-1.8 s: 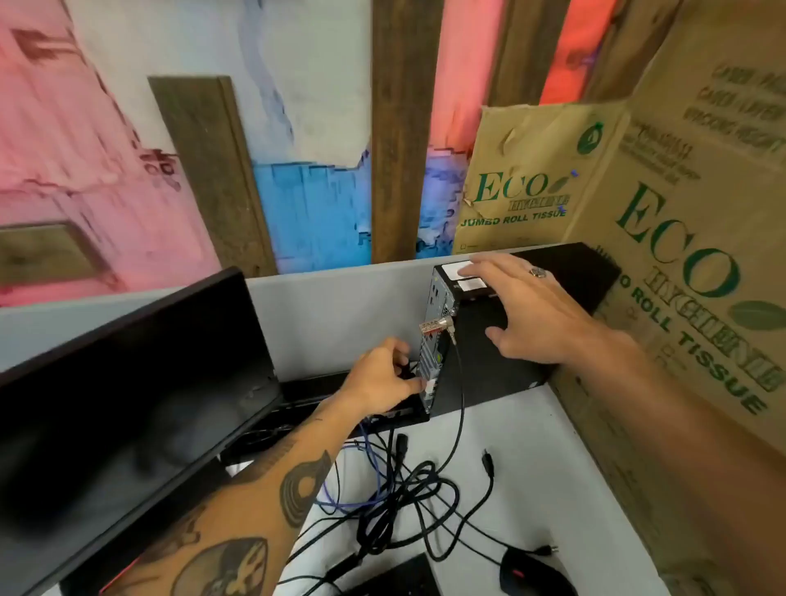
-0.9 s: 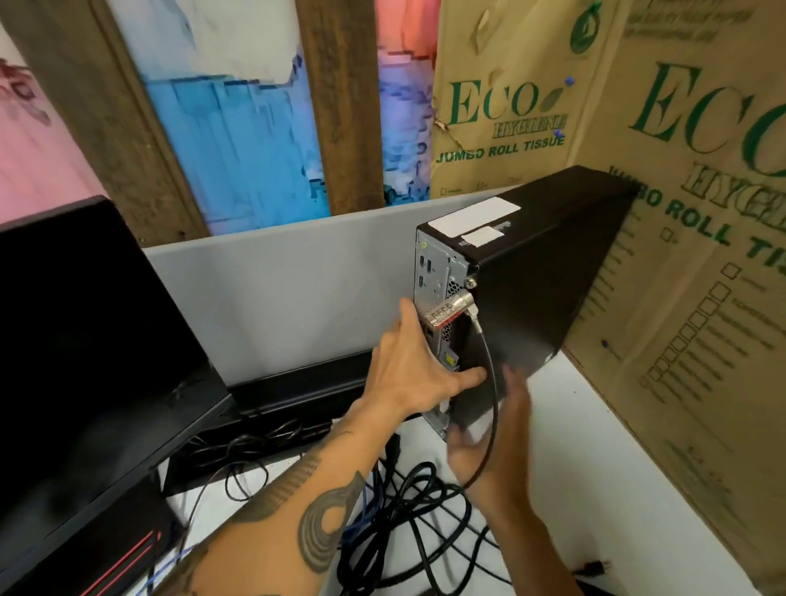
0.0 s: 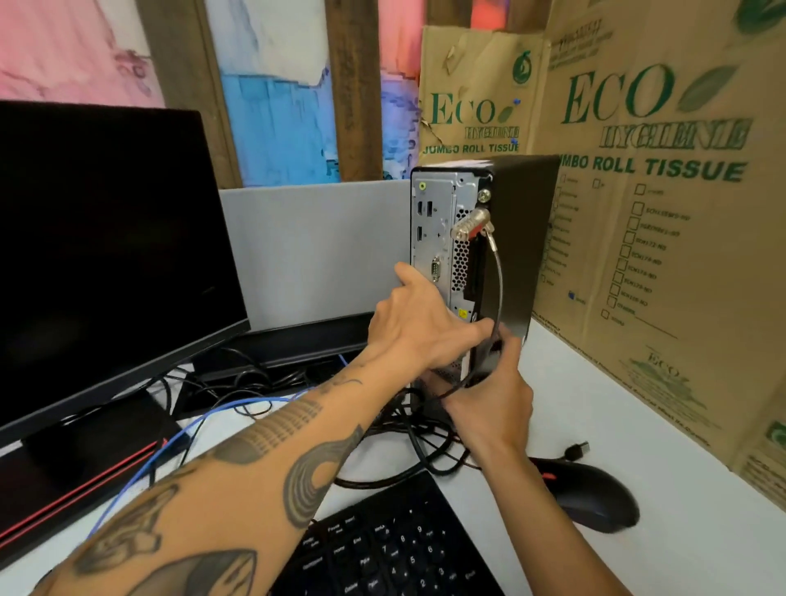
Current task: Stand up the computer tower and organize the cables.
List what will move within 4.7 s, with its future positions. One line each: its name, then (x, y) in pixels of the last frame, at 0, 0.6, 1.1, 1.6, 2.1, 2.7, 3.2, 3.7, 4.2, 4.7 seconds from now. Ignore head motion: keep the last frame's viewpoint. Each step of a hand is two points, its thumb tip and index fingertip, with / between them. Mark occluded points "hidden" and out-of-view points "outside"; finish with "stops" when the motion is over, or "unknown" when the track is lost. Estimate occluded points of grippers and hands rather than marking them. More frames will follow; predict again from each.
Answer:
black computer tower: (485, 264) (477, 307) (456, 307) (487, 324) stops
thin black USB mouse cable: (575, 452) (575, 452) (575, 452) (575, 452) (485, 451) hidden hidden (365, 398) (367, 359) (401, 307)
left hand: (496, 324)/(424, 290) (357, 399)/(384, 396) (351, 416)/(360, 429) (367, 418)/(349, 438) (352, 423)/(354, 435) (369, 404)/(368, 416) (328, 421)/(331, 446) (363, 390)/(366, 386) (363, 363)/(349, 384) (390, 311)/(380, 353)
right hand: (422, 368)/(492, 327) (430, 424)/(488, 372) (441, 434)/(471, 461) (420, 460)/(424, 462) (509, 459)/(477, 448) (418, 426)/(399, 412) (383, 438)/(371, 364) (375, 396)/(365, 393) (399, 379)/(378, 367) (525, 252)/(518, 245)

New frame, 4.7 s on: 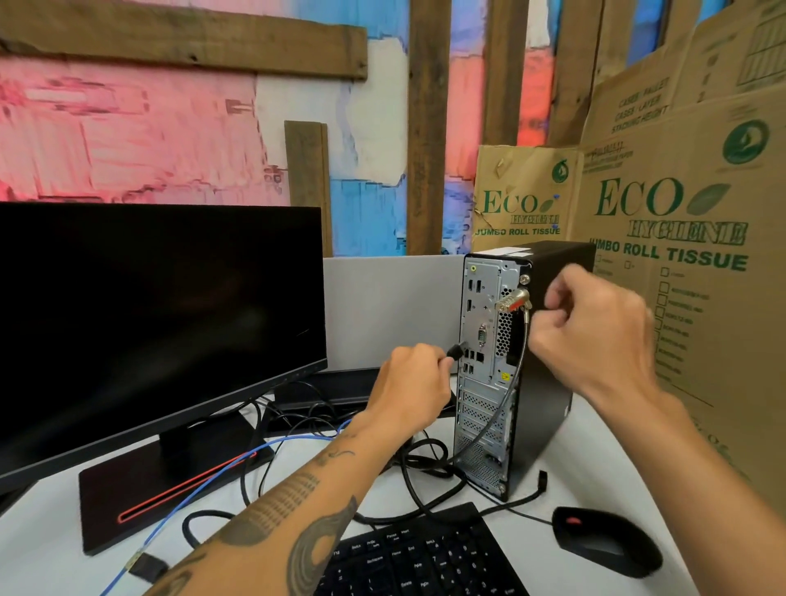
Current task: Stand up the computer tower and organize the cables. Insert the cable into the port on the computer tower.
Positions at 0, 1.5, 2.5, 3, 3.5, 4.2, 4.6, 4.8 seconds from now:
black HDMI cable: (542, 482) (542, 482) (542, 482) (542, 482) (542, 482) (430, 472) (398, 492) (378, 492)
display adapter with white tape: (147, 566) (147, 566) (147, 566) (147, 566) (147, 566) (147, 566) (184, 509) (202, 480)
blue ethernet cable: (252, 452) (252, 452) (252, 452) (252, 452) (273, 447) (347, 434) stops
left hand: (447, 355)/(438, 387) (463, 360)/(445, 359) (452, 366)/(450, 368) (387, 417)/(397, 413) (385, 457)/(387, 439) (372, 425)/(380, 448) (309, 412)/(328, 422) (303, 443)/(307, 441)
right hand: (552, 314)/(546, 308) (474, 240)/(457, 252) (472, 243)/(457, 259) (475, 239)/(457, 252) (520, 451)/(509, 452) (466, 506)/(451, 485) (405, 520)/(425, 527) (386, 519)/(390, 533)

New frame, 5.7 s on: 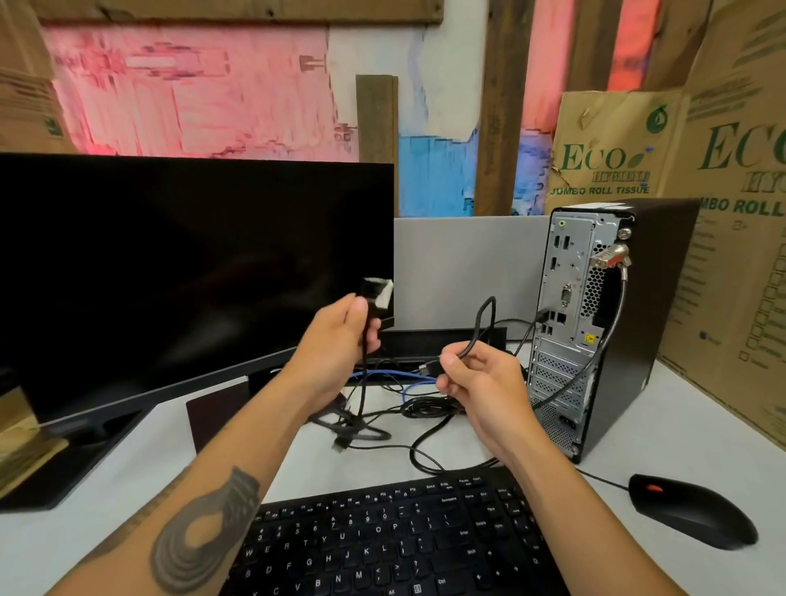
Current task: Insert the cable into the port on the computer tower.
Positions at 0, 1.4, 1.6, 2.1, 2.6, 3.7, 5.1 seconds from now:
black HDMI cable: (452, 358) (451, 339) (443, 343) (438, 349) (438, 350) (441, 350) (456, 329)
display adapter with white tape: (376, 297) (416, 357) (411, 358) (407, 363) (408, 361) (413, 365) (423, 341)
left hand: (361, 301)/(381, 316) (397, 348)/(401, 346) (392, 354)/(396, 345) (384, 357)/(391, 352) (387, 356)/(394, 349) (399, 372)/(398, 352) (430, 374)/(422, 323)
right hand: (444, 359)/(441, 357) (456, 332)/(454, 331) (450, 337)/(450, 335) (444, 344)/(444, 342) (444, 347)/(446, 343) (443, 350)/(448, 343) (461, 328)/(469, 326)

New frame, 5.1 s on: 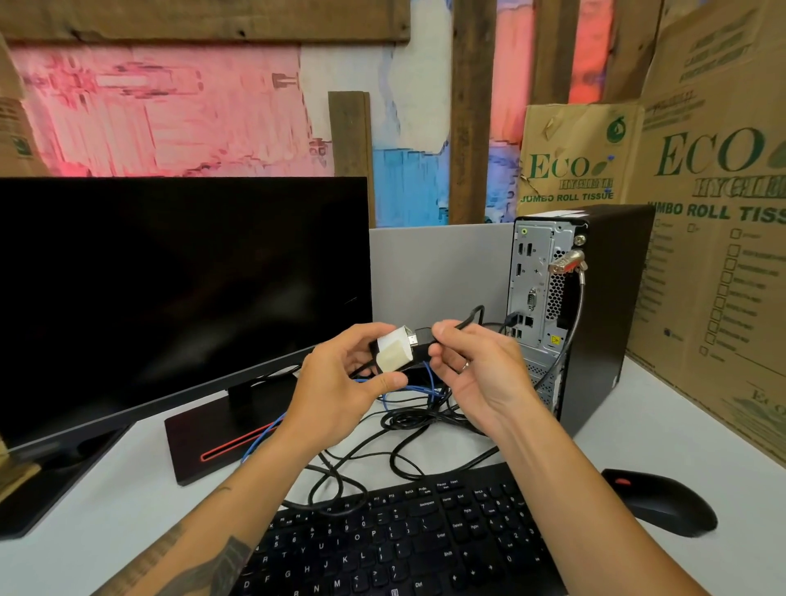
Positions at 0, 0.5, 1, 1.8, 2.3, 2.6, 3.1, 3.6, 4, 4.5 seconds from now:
black HDMI cable: (426, 337) (422, 344) (422, 343) (392, 272) (333, 325) (345, 326) (373, 328) (413, 331) stops
display adapter with white tape: (393, 349) (390, 352) (393, 352) (382, 309) (358, 364) (463, 335) (467, 312) (361, 360) (382, 339) (389, 335)
left hand: (402, 381)/(394, 332) (396, 380)/(392, 333) (404, 378)/(398, 333) (378, 310)/(395, 314) (355, 334)/(351, 354) (416, 331)/(417, 318) (467, 318)/(469, 317) (480, 289)/(476, 304) (504, 259)/(492, 292) (512, 257)/(493, 279)
right hand: (431, 335)/(438, 333) (427, 343)/(431, 342) (426, 345)/(431, 342) (393, 393)/(389, 387) (453, 358)/(422, 365) (450, 349)/(438, 351) (484, 334)/(470, 347) (538, 218)/(530, 213) (549, 189)/(537, 222) (557, 187)/(543, 224)

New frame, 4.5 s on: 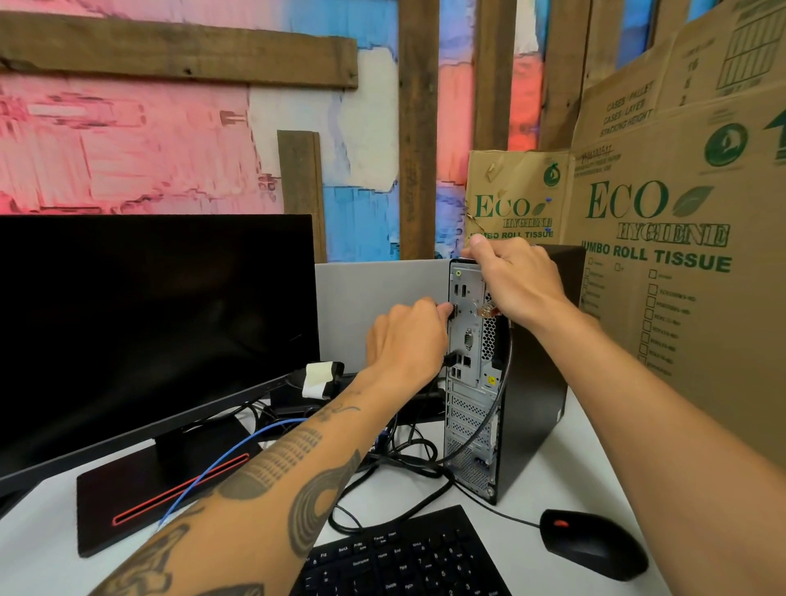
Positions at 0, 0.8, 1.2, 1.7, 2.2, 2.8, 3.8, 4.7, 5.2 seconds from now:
black HDMI cable: (340, 375) (349, 380) (372, 390) (368, 384) stops
display adapter with white tape: (319, 380) (327, 386) (353, 393) stops
thick black power cord: (375, 525) (375, 525) (375, 525) (375, 525) (375, 525) (386, 495) (406, 481) (444, 474) (463, 486)
left hand: (445, 298)/(431, 318) (322, 401)/(304, 379) (330, 402)/(335, 418) (301, 426)/(301, 413) (341, 474)/(340, 459) (316, 446)/(321, 435) (321, 441)/(328, 443) (395, 456)/(380, 423) (447, 470)/(434, 480)
right hand: (482, 233)/(475, 266) (477, 255)/(462, 246) (478, 256)/(463, 248) (495, 313)/(487, 305) (391, 506)/(389, 513) (358, 490)/(389, 502) (404, 498)/(396, 496) (452, 488)/(451, 472) (476, 488)/(476, 474)

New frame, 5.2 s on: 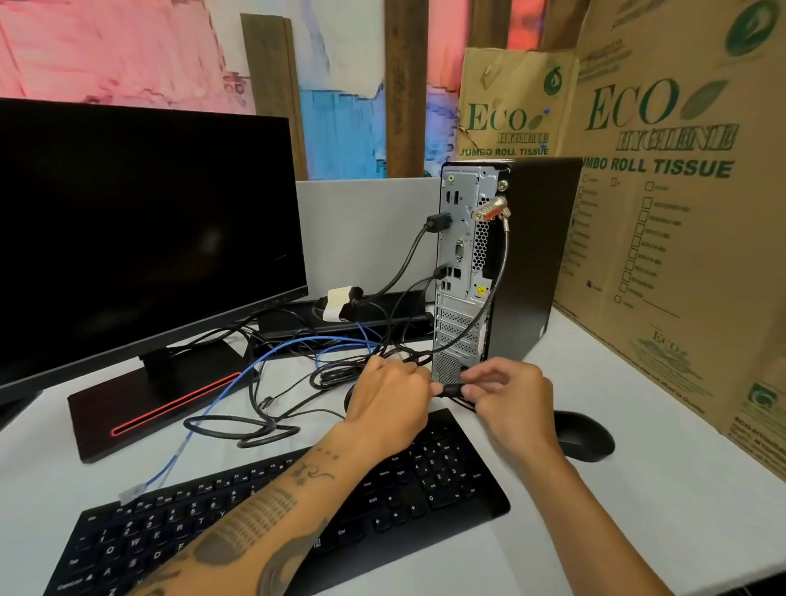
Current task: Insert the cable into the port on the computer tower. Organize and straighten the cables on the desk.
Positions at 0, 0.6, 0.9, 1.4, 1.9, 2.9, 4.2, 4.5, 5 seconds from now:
thick black power cord: (451, 390) (456, 377) (460, 375) (462, 374) (467, 372) (472, 371) (462, 375) stops
thin black USB keyboard cable: (265, 403) (265, 403) (265, 403) (265, 403) (265, 403) (265, 403) (291, 414) (288, 376) (384, 350)
left hand: (435, 376)/(422, 386) (448, 378)/(431, 395) (457, 381)/(442, 393) (456, 372)/(443, 380) (463, 365)/(451, 377) (470, 363)/(457, 380) (252, 399)/(260, 396) (283, 374)/(283, 378) (348, 345)/(379, 367)
right hand: (463, 391)/(463, 378) (519, 220)/(527, 189) (485, 141)/(473, 170) (465, 145)/(457, 154) (473, 147)/(460, 154) (474, 148)/(479, 187) (340, 306)/(331, 315) (298, 394)/(286, 378) (369, 352)/(362, 360)

